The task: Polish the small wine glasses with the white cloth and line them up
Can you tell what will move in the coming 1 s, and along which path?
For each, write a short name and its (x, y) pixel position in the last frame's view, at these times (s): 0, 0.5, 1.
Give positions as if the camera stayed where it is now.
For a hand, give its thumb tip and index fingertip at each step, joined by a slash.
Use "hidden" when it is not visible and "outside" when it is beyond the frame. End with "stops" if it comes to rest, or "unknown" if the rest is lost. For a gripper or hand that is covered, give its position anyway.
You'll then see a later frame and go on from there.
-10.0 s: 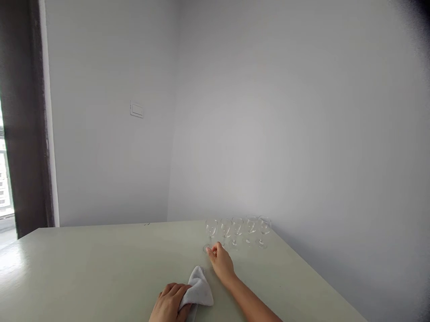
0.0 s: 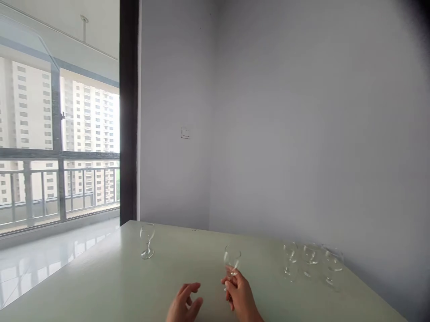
small clear wine glass: (232, 266) (161, 268) (131, 256)
left hand: (199, 298)/(200, 287) (168, 273)/(168, 277) (136, 258)/(135, 261)

